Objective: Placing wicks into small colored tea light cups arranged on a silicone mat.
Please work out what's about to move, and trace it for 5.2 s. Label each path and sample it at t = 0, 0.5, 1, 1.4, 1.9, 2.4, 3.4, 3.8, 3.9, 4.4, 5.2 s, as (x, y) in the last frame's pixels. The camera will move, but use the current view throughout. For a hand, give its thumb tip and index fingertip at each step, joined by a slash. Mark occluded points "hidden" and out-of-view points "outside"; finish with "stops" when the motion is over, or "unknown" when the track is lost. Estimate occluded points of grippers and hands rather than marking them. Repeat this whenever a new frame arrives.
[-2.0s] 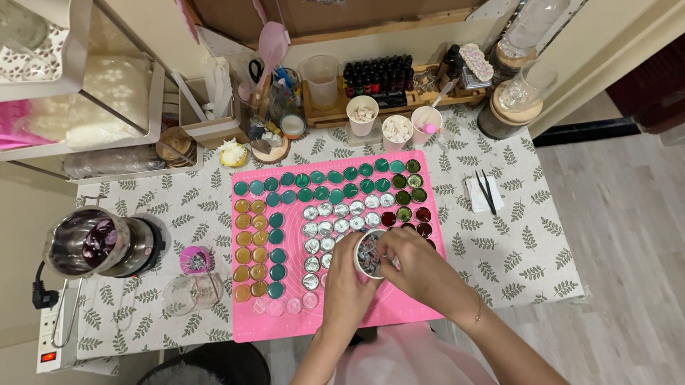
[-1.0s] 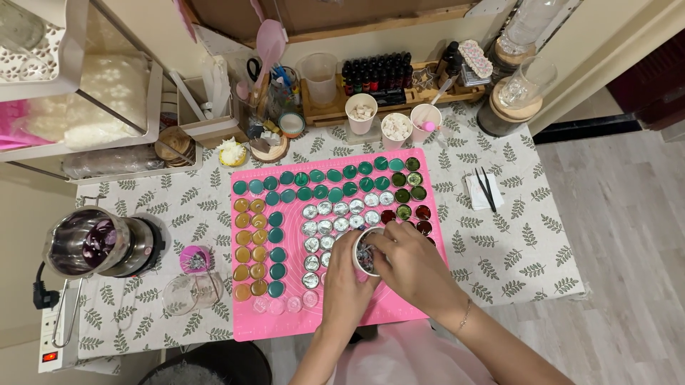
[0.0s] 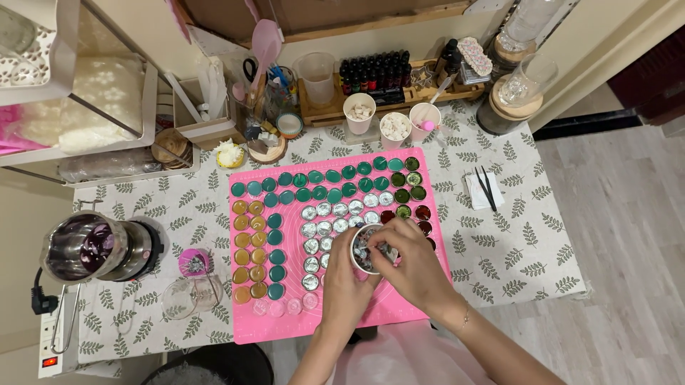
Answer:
paper cup of wicks: (368, 249) (422, 256) (493, 254) (501, 251) stops
left hand: (385, 267)/(357, 228) (432, 280)/(408, 233) (498, 275)/(487, 229) (503, 262)/(496, 245) (504, 254)/(501, 250) (502, 257)/(497, 250) (507, 256)/(505, 250) (504, 259)/(503, 251) (505, 258)/(504, 250) (443, 243)/(448, 239) (361, 241)/(370, 240)
right hand: (374, 254)/(374, 247) (435, 255)/(434, 246) (503, 260)/(502, 254) (510, 262)/(513, 255) (512, 264)/(516, 259) (514, 265)/(514, 256) (521, 259)/(513, 254) (523, 259)/(514, 255) (524, 259)/(516, 254) (496, 229)/(493, 224) (431, 198)/(430, 195)

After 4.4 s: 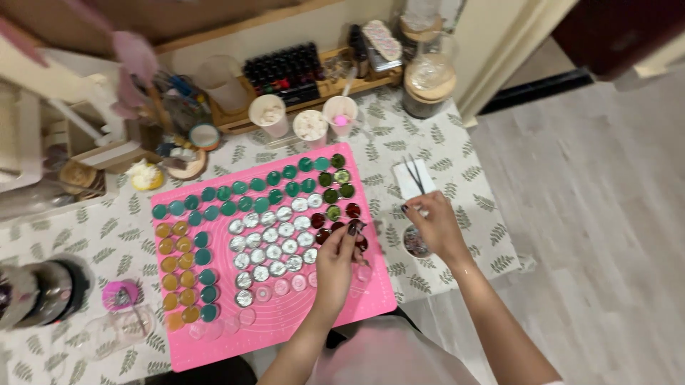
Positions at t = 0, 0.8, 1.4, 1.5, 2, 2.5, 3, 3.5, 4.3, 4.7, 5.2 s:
small wick with metal tab: hidden hidden hidden hidden (311, 228) (308, 238) (346, 173) (339, 155) stops
left hand: (351, 235)/(359, 228) (264, 247)/(278, 244) (266, 248)/(281, 249) (267, 248)/(282, 245) (298, 242)/(311, 242) (290, 251)/(293, 237) (274, 262)/(262, 238) (261, 266)/(249, 244) (265, 265)/(253, 243) (294, 254)/(282, 230) (349, 257)/(338, 232)
right hand: (408, 210)/(407, 205) (355, 185)/(355, 183) (364, 176)/(366, 175) (363, 176)/(366, 175) (320, 236)/(316, 230) (312, 239)/(311, 240) (343, 178)/(344, 175) (332, 170)/(332, 168) (395, 196)/(399, 190) (429, 237)/(427, 226) (426, 242)/(426, 229)

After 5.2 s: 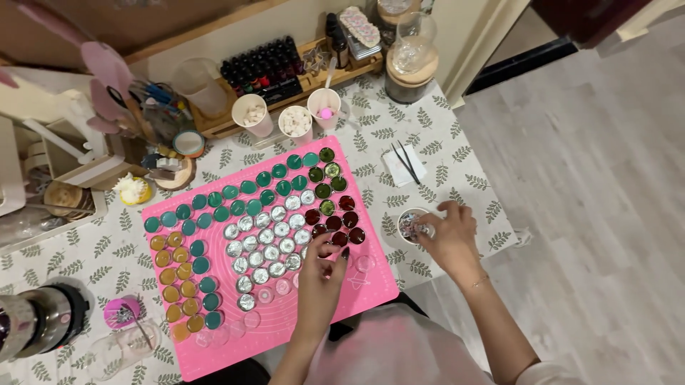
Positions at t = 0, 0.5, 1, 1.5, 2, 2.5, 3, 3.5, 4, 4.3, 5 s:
left hand: (344, 259)/(331, 235) (365, 256)/(351, 230) (394, 263)/(387, 239) (420, 253)/(401, 207) (424, 250)/(408, 198) (422, 242)/(420, 217) (418, 236)/(419, 224) (406, 237)/(409, 222) (421, 238)/(423, 224) (419, 234)/(421, 225) (418, 231)/(418, 224)
right hand: (421, 235)/(420, 223) (427, 232)/(430, 223) (434, 232)/(434, 225) (430, 235)/(432, 222) (428, 234)/(432, 229) (435, 226)/(431, 225) (432, 230)/(426, 231) (430, 234)/(426, 235) (431, 230)/(425, 232) (428, 237)/(428, 230) (430, 229)/(427, 234)

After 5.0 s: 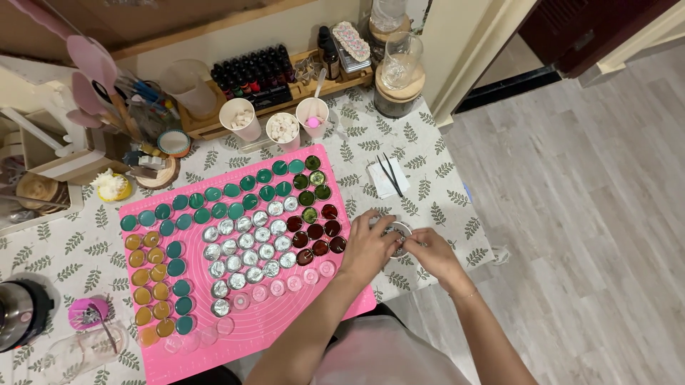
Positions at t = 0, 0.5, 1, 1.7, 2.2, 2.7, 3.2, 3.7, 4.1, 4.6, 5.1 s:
small wick with metal tab: hidden hidden (387, 238) (390, 233) (377, 218) (386, 230) (391, 233) (375, 242) hidden hidden hidden
left hand: (395, 244)/(396, 237) (382, 243)/(384, 236) (386, 245)/(383, 237) (386, 238)/(387, 234) (373, 224)/(377, 219) (382, 237)/(386, 232) (385, 240)/(389, 236) (371, 247)/(375, 240) (311, 268)/(320, 263) (249, 283)/(257, 276) (222, 281)/(236, 273)
right hand: (408, 243)/(406, 248) (400, 251)/(400, 239) (394, 249)/(393, 233) (393, 247)/(394, 236) (395, 247)/(394, 234) (390, 247)/(394, 235) (393, 250)/(398, 238) (381, 255)/(381, 245) (347, 238)/(345, 232) (329, 234)/(324, 232) (271, 244)/(267, 243)

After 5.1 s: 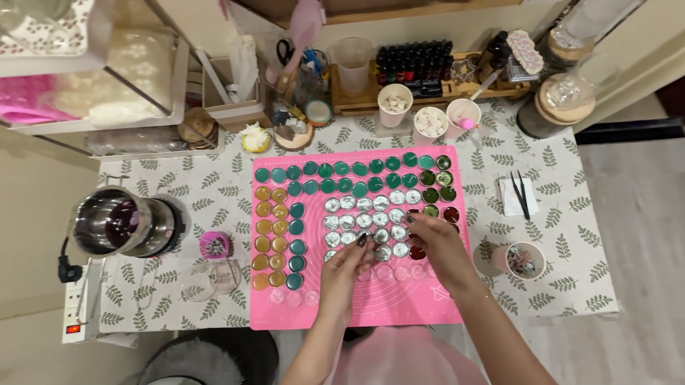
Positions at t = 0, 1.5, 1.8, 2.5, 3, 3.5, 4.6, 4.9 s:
small wick with metal tab: hidden (246, 242) (102, 226) (82, 200) (91, 201) (78, 204) (83, 203) (85, 204)
left hand: (362, 245)/(370, 242) (232, 251)/(234, 237) (96, 234)/(101, 221) (75, 203)/(79, 194) (75, 204)/(83, 196) (76, 205)/(80, 197) (83, 206)/(88, 198) (75, 209)/(80, 201)
right hand: (413, 225)/(405, 222) (254, 245)/(251, 244) (116, 228)/(116, 220) (90, 202)/(85, 194) (108, 201)/(104, 195) (82, 207)/(78, 198) (84, 209)/(78, 199) (105, 205)/(104, 198)

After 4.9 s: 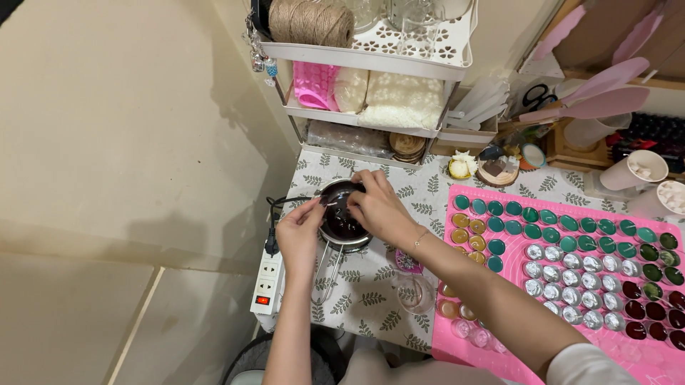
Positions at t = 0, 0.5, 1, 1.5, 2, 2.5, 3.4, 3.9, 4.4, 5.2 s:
small wick with metal tab: (331, 204) (328, 210) (332, 216) (331, 208) (327, 209) (329, 213) (339, 213) (366, 222) (463, 256) hidden
left hand: (320, 206)/(318, 198) (312, 219)/(309, 208) (323, 214)/(322, 207) (307, 210)/(306, 203) (310, 214)/(319, 207) (317, 216)/(327, 209) (328, 217)/(337, 209) (354, 223)/(363, 216) (446, 256)/(453, 252) (668, 362)/(664, 349)
right hand: (351, 211)/(352, 204) (344, 217)/(345, 214) (341, 225)/(340, 222) (345, 216)/(343, 211) (347, 219)/(346, 211) (343, 222)/(341, 214) (350, 221)/(349, 213) (381, 229)/(380, 222) (480, 270)/(479, 259) outside

